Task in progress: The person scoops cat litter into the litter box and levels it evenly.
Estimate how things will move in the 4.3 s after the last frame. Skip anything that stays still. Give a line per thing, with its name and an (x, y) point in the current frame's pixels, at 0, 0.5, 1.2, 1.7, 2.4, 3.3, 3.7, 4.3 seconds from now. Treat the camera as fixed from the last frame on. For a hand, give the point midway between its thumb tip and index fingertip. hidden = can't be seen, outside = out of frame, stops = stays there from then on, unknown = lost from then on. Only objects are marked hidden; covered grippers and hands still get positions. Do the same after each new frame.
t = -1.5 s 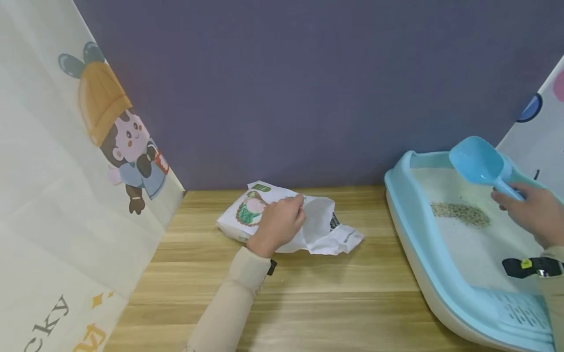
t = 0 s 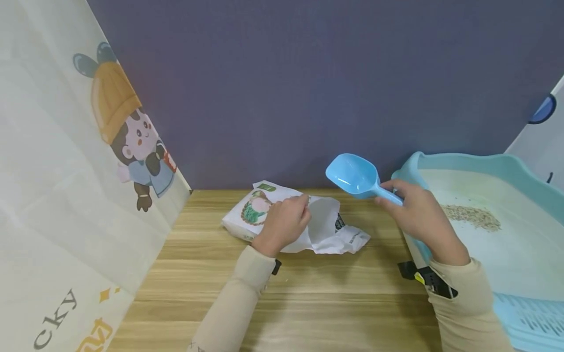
blue plastic litter scoop: (358, 178) (360, 197) (343, 221) (329, 218) (326, 219) (323, 223) (320, 222) (319, 220)
right hand: (381, 193) (388, 209) (367, 228) (348, 222) (342, 227) (336, 223) (332, 222) (332, 228)

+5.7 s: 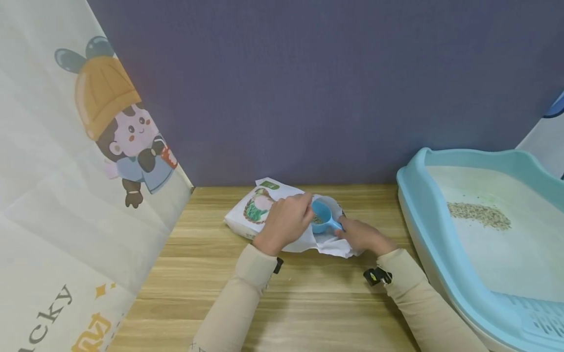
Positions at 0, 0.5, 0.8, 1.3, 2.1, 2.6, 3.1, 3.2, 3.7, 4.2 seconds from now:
blue plastic litter scoop: (323, 218) (323, 218) (326, 217) (330, 217) (340, 214) (353, 212) (370, 200) (373, 195) (385, 181) (399, 175)
right hand: (341, 234) (341, 232) (344, 230) (356, 229) (373, 226) (390, 224) (410, 217) (412, 214) (420, 204) (437, 198)

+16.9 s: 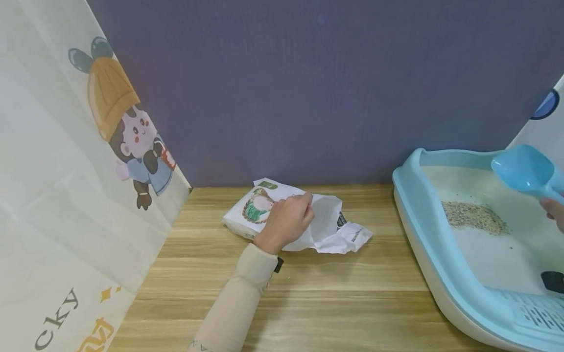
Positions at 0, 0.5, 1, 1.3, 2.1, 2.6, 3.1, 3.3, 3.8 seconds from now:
blue plastic litter scoop: hidden hidden (414, 133) (372, 154) (359, 198) (351, 221) (333, 231) (333, 233) (328, 234)

